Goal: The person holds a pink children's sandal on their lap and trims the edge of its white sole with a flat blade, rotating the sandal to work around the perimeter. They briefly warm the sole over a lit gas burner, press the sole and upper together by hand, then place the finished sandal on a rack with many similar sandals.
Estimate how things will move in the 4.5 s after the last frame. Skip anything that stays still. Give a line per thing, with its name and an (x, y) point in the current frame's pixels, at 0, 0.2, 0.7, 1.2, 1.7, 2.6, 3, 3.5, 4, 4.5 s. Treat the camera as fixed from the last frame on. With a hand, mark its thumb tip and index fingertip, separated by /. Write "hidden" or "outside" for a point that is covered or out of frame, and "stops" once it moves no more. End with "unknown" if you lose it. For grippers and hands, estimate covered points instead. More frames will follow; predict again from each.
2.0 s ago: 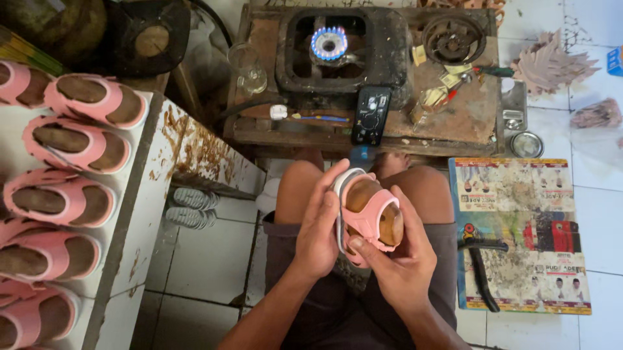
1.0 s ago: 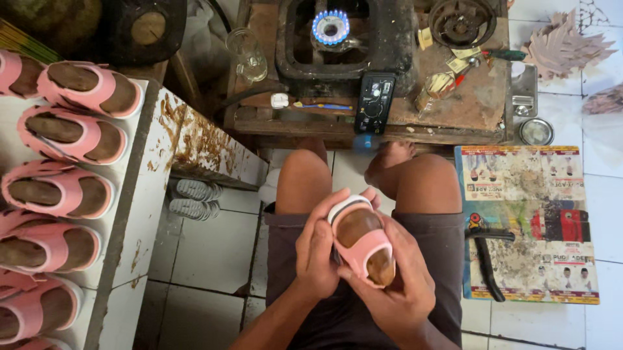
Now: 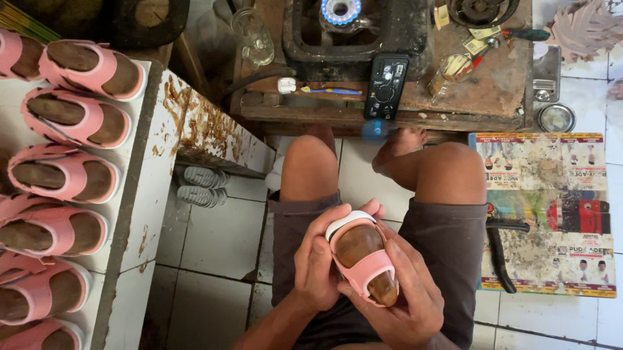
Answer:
pink sandal with white sole on a wooden last: (362, 258) (365, 256) (368, 253) (375, 252) (406, 271) (391, 318) (388, 323) (384, 325) (386, 243) (399, 169)
left hand: (316, 243)/(347, 209) (319, 242)/(350, 210) (320, 239)/(347, 208) (332, 253)/(351, 211) (368, 285)/(391, 241) (366, 287)/(384, 284) (360, 292)/(379, 296) (377, 333)/(379, 298) (370, 234)/(367, 190) (408, 183)/(409, 142)
right hand: (337, 280)/(391, 238) (340, 278)/(393, 235) (345, 273)/(386, 227) (350, 271)/(388, 226) (411, 302)/(391, 300) (402, 324)/(412, 284) (397, 325)/(408, 288) (392, 326)/(417, 278) (381, 303)/(390, 253) (418, 182)/(431, 155)

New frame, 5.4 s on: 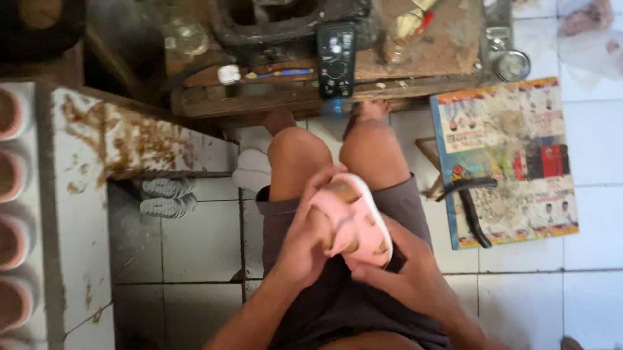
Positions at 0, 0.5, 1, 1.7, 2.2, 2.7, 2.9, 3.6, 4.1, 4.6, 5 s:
pink sandal with white sole on a wooden last: (351, 222) (344, 253) (347, 263) (387, 255) (357, 243) (348, 204) (358, 201) (353, 194) (353, 198) (355, 200) (373, 206)
black T-shaped tool with flat blade: (469, 201) (469, 201) (469, 201) (469, 201) (469, 201) (468, 216) (466, 199) (444, 198) (449, 229) (456, 253) (473, 242)
left hand: (331, 216)/(331, 167) (342, 260)/(346, 206) (352, 275)/(347, 220) (350, 218)/(364, 209) (348, 229)/(355, 192) (326, 184)/(344, 158) (345, 190)/(360, 161) (345, 186)/(362, 161) (337, 180)/(354, 159) (331, 175)/(345, 157) (320, 173)/(352, 172)
right hand: (362, 274)/(368, 219) (374, 244)/(368, 211) (383, 251)/(377, 225) (416, 286)/(395, 205) (449, 188)/(455, 172) (459, 197)/(456, 180) (447, 191)/(424, 184) (406, 203)/(394, 192) (421, 237)/(401, 227) (427, 251)/(408, 232) (465, 237)/(433, 218)

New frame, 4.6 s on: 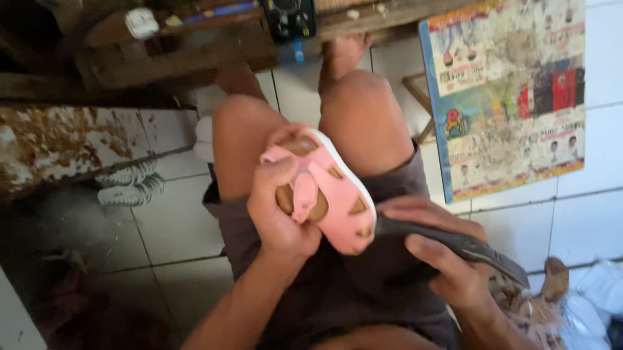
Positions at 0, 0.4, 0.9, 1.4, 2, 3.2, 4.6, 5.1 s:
pink sandal with white sole on a wooden last: (321, 191) (343, 208) (338, 219) (325, 219) (327, 214) (317, 197) (320, 204) (322, 195)
black T-shaped tool with flat blade: (456, 245) (504, 242) (443, 181) (391, 99) (422, 203) (412, 193) (384, 161) (403, 126)
left hand: (283, 165)/(303, 130) (258, 176)/(310, 159) (359, 247)/(343, 205) (334, 205)/(336, 181) (319, 191)/(331, 168) (324, 188)/(322, 162) (324, 183)/(324, 159) (343, 205)/(331, 178)
right hand: (419, 242)/(395, 215) (468, 227)/(426, 194) (428, 175)/(384, 175) (395, 171)/(366, 159) (400, 239)/(378, 220) (389, 225)/(372, 203) (391, 197)/(376, 173) (392, 184)/(375, 158)

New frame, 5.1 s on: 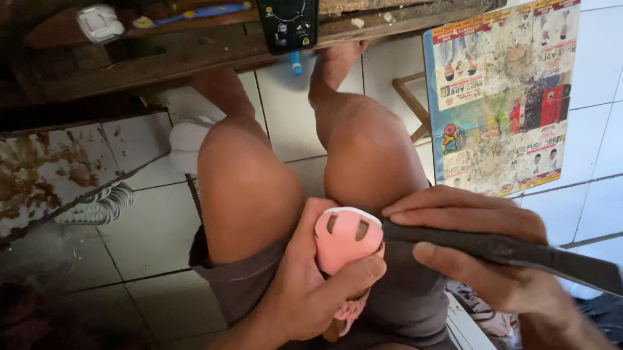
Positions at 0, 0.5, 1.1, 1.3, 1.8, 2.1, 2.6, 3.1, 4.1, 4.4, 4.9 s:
pink sandal with white sole on a wooden last: (349, 253) (357, 259) (373, 265) (376, 266) (362, 310) (315, 255) (322, 227) (327, 237) (313, 229) (321, 232) (337, 285)
black T-shaped tool with flat blade: (496, 250) (492, 244) (517, 219) (512, 207) (564, 194) (487, 313) (516, 320) (486, 341) (489, 270) (491, 263) (515, 286)
left hand: (374, 267)/(356, 232) (386, 281)/(361, 241) (395, 285)/(370, 239) (397, 287)/(372, 243) (398, 341)/(344, 254) (342, 278)/(318, 220) (346, 219)/(276, 192) (348, 230)/(330, 211) (357, 245)/(269, 185) (358, 250)/(279, 191) (320, 295)/(308, 204)
right hand: (429, 250)/(409, 218) (449, 257)/(411, 231) (447, 259)/(413, 238) (444, 254)/(407, 241) (513, 204)/(456, 184) (461, 288)/(415, 247) (431, 283)/(415, 252) (421, 300)/(396, 254) (431, 271)/(398, 245) (434, 276)/(403, 249) (467, 296)/(423, 269)

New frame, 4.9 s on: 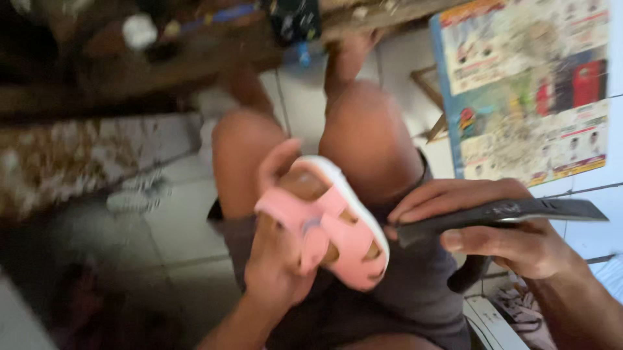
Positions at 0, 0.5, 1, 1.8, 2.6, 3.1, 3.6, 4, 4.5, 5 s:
pink sandal with white sole on a wooden last: (323, 222) (322, 207) (324, 210) (324, 206) (414, 226) (425, 286) (399, 308) (315, 141) (331, 168) (345, 218)
black T-shaped tool with flat blade: (494, 218) (472, 216) (476, 209) (469, 206) (502, 148) stops
left hand: (301, 219)/(302, 156) (322, 216)/(321, 157) (333, 209)/(338, 153) (343, 232)/(344, 174) (459, 298)/(412, 164) outside/(447, 241) outside/(403, 267) (309, 156)/(302, 86) (319, 176)/(325, 134) (348, 244)/(363, 183)
right hand: (457, 243)/(417, 221) (410, 226)/(388, 202) (405, 233)/(380, 205) (402, 216)/(377, 189) (465, 169)/(478, 118) outside/(430, 190) outside/(390, 229) (359, 240)/(388, 181) (339, 165)/(330, 110) (394, 254)/(374, 152)

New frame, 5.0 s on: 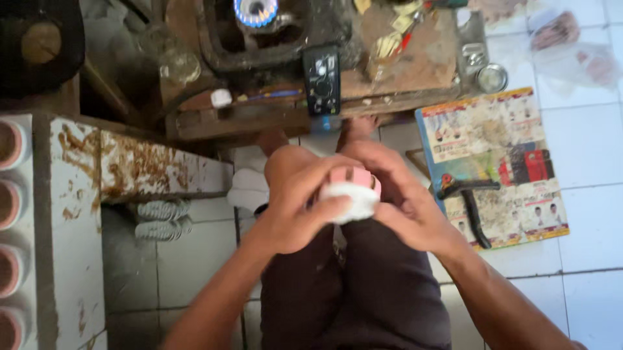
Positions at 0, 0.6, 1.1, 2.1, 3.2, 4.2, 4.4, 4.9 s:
pink sandal with white sole on a wooden last: (349, 192) (381, 235) (376, 229) (386, 244) (482, 158) (477, 136) (485, 114) (417, 179)
left hand: (350, 202)/(360, 174) (394, 254)/(368, 194) (391, 245)/(346, 211) (375, 255)/(349, 240) (360, 223)/(362, 198) (357, 209)/(361, 193) (367, 192)/(368, 177) (429, 182)/(429, 158)
right hand: (376, 214)/(367, 159) (378, 248)/(417, 222) (374, 253)/(408, 225) (395, 270)/(415, 243) (477, 166)/(498, 162) (498, 148)/(472, 138) (490, 137)/(463, 117) (428, 182)/(417, 168)

